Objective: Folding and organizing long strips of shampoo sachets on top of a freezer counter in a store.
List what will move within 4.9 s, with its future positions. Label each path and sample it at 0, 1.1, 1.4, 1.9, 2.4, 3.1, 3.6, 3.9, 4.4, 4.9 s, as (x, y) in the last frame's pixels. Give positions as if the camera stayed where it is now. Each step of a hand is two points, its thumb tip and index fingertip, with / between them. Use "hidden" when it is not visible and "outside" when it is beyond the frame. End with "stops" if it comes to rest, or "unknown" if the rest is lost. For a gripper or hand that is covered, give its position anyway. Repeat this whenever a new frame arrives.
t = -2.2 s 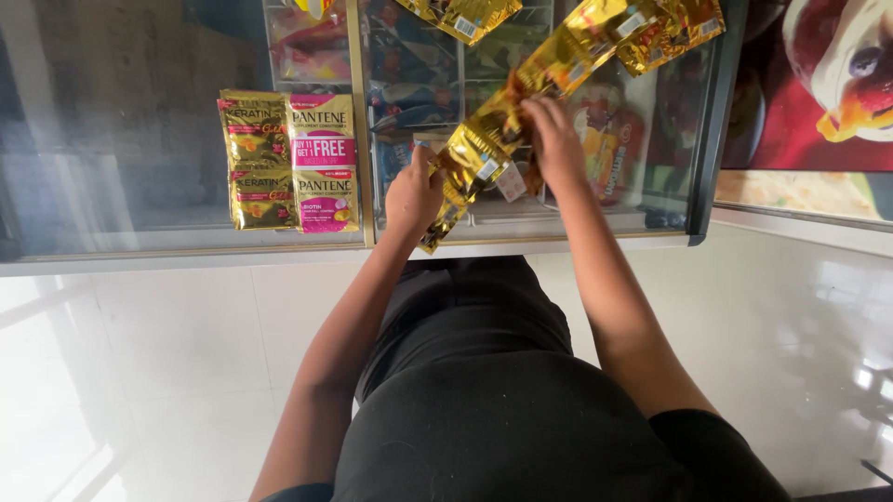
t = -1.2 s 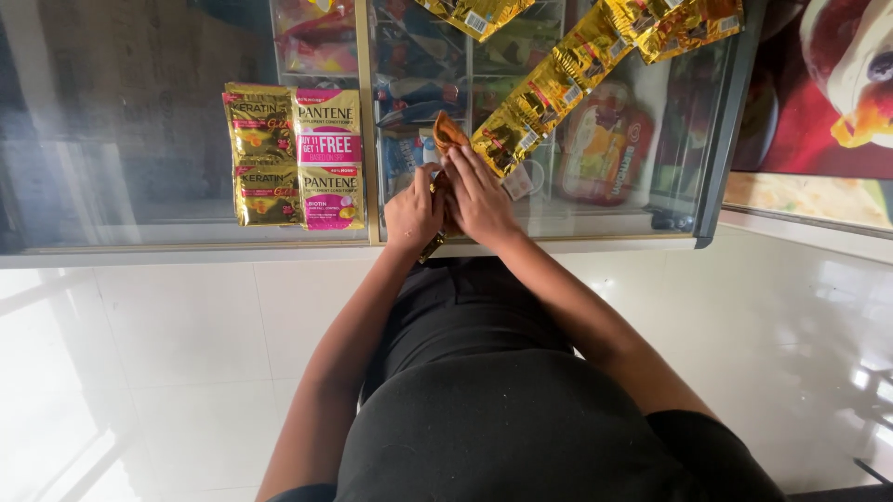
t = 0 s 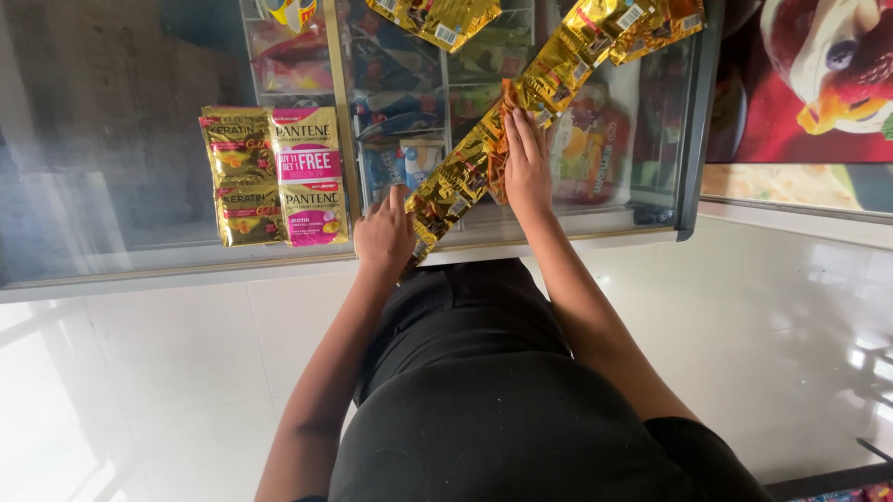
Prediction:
long gold Keratin sachet strip: (491, 137) (505, 130) (509, 125) (503, 132) (551, 114) (596, 99) (573, 125) (599, 93) (600, 87) (611, 81)
orange cloth: (501, 139) (457, 143) (473, 129) (526, 103) (560, 73) (535, 108) (562, 93) (560, 107) (608, 136) (671, 130)
left hand: (414, 212)/(404, 187) (455, 219)/(451, 185) (456, 220)/(453, 185) (474, 203)/(457, 175) (540, 180)/(527, 146) (556, 185)/(543, 164) (553, 187)/(543, 164) (553, 184)/(542, 160) (555, 165)/(546, 144) (607, 127)/(595, 64)
right hand: (514, 148)/(506, 116) (472, 174)/(452, 156) (487, 167)/(472, 143) (532, 145)/(521, 117) (577, 114)/(563, 85) (561, 142)/(541, 122) (590, 120)/(571, 108) (592, 136)/(572, 125) (638, 160)/(619, 147) (693, 124)/(684, 100)

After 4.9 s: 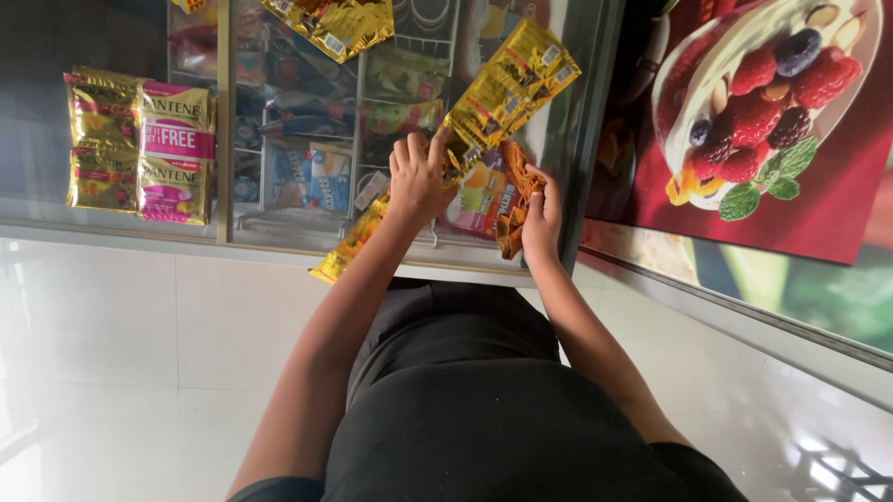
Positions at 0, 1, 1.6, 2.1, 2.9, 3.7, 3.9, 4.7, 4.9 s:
long gold Keratin sachet strip: (460, 144) (420, 156) (446, 158) (456, 141) (439, 167) (439, 161) (450, 153) (459, 143) (459, 136)
orange cloth: (518, 195) (470, 133) (508, 128) (391, 138) (433, 121) (436, 123) (403, 177) (503, 152) (511, 137)
left hand: (459, 185)/(443, 126) (396, 188)/(381, 186) (407, 199)/(390, 191) (404, 210)/(384, 197) (394, 227)/(378, 218) (404, 233)/(408, 204) (405, 235)/(407, 212) (451, 143)/(431, 133) (443, 142)/(431, 145)
right hand: (536, 192)/(529, 169) (481, 140)/(476, 121) (522, 120)/(533, 102) (426, 163)/(410, 138) (468, 159)/(442, 140) (452, 146)/(438, 137) (434, 198)/(422, 194) (522, 152)/(527, 143) (530, 136)/(524, 137)

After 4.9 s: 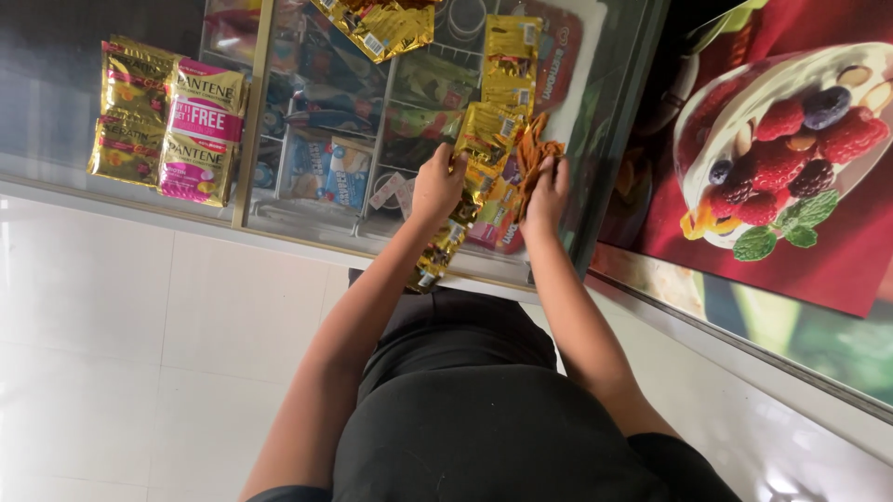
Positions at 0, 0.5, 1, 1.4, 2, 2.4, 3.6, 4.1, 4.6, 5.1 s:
long gold Keratin sachet strip: (483, 151) (486, 158) (453, 203) (458, 197) (472, 186) (472, 182) (474, 197) (478, 190) (475, 190) (479, 214)
orange cloth: (532, 156) (440, 155) (437, 169) (445, 158) (486, 136) (444, 196) (503, 108) (530, 93) (570, 170) (570, 170)
left hand: (466, 155)/(454, 157) (443, 226)/(438, 219) (423, 246)/(415, 247) (422, 247)/(413, 248) (423, 252)/(415, 255) (443, 245)/(429, 226) (442, 252)/(439, 235) (441, 249)/(441, 228) (440, 241)/(440, 222) (449, 253)/(445, 236)
right hand: (552, 158)/(544, 158) (461, 199)/(457, 193) (450, 178)/(447, 173) (466, 172)/(467, 169) (502, 150)/(504, 144) (456, 222)/(449, 215) (494, 140)/(502, 138) (524, 118)/(527, 114) (476, 245)/(484, 251) (464, 276)/(478, 251)

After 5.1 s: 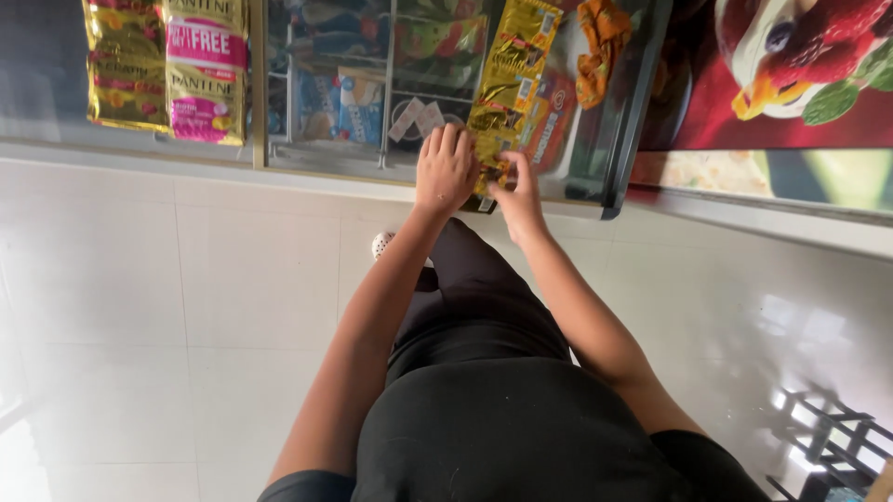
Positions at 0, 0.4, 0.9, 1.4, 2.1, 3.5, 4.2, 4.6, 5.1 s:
long gold Keratin sachet strip: (502, 112) (475, 158) (457, 174) (468, 209) (354, 264) (296, 206) (280, 238) (252, 287) (265, 220)
left hand: (476, 156)/(470, 136) (429, 200)/(417, 189) (425, 222)/(410, 186) (370, 215)/(360, 212) (273, 254)/(260, 256) (225, 263)/(217, 268) (206, 258)/(194, 265) (121, 261)/(110, 275) (116, 265)/(108, 280)
right hand: (489, 187)/(501, 159) (486, 189)/(485, 177) (489, 193)/(492, 184) (559, 196)/(572, 170) (431, 248)/(426, 236) (329, 278)/(299, 235) (347, 286)/(331, 256) (380, 303)/(389, 293) (414, 233)/(416, 221)

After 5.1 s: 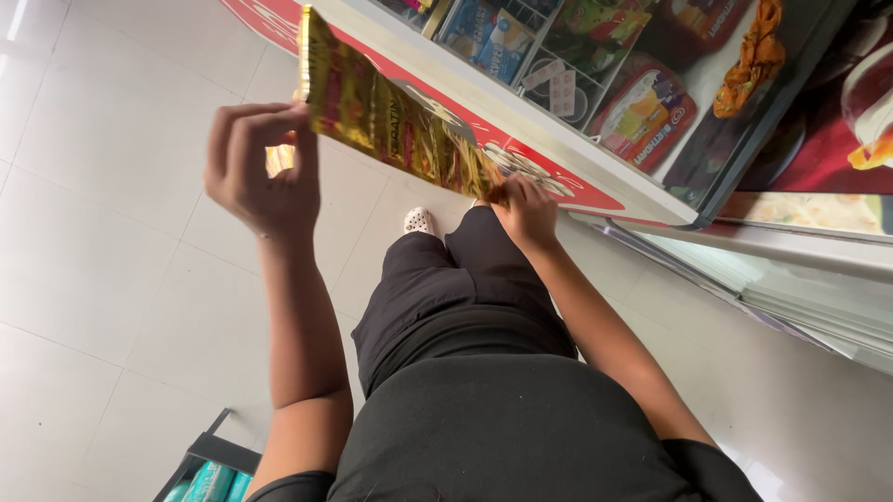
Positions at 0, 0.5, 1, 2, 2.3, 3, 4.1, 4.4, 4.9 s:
long gold Keratin sachet strip: (398, 125) (407, 146) (457, 157) (458, 142) (467, 143) (486, 152) (456, 139) (465, 135) (482, 125)
left hand: (295, 100)/(291, 109) (381, 138)/(370, 135) (413, 156)/(413, 152) (414, 150)/(415, 131) (418, 161)/(418, 149) (457, 161)/(451, 149) (440, 127)/(434, 121) (447, 112)/(440, 103) (464, 136)/(437, 106)
right hand: (495, 200)/(505, 188) (439, 220)/(451, 160) (481, 163)/(477, 146) (501, 123)/(505, 124) (511, 133)/(518, 131) (511, 157)/(522, 157) (470, 137)/(473, 121) (478, 119)/(485, 108) (510, 93)/(516, 88)

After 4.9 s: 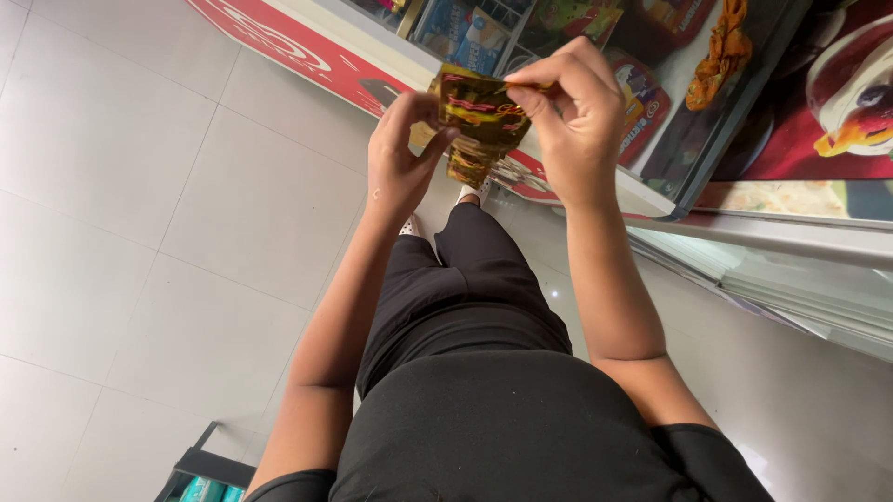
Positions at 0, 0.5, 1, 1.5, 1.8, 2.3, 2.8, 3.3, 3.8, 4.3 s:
long gold Keratin sachet strip: (479, 119) (472, 109) (491, 137) (534, 119) (569, 110) (567, 139) (526, 179) (641, 110) (554, 88) (541, 57)
left hand: (460, 130)/(433, 99) (475, 165)/(460, 129) (477, 164)/(453, 95) (484, 152)/(472, 139) (481, 159)/(476, 143) (467, 170)/(462, 165) (531, 177)/(542, 137) (647, 187)/(704, 165) (494, 147)/(498, 131) (532, 54)/(506, 31)
right hand: (507, 86)/(513, 80) (542, 62)/(552, 63) (545, 97)/(552, 98) (618, 91)/(625, 86) (690, 57)/(701, 58) (748, 65)/(753, 71) (548, 153)/(552, 141) (654, 128)/(624, 106) (577, 88)/(586, 82) (555, 63)/(588, 41)

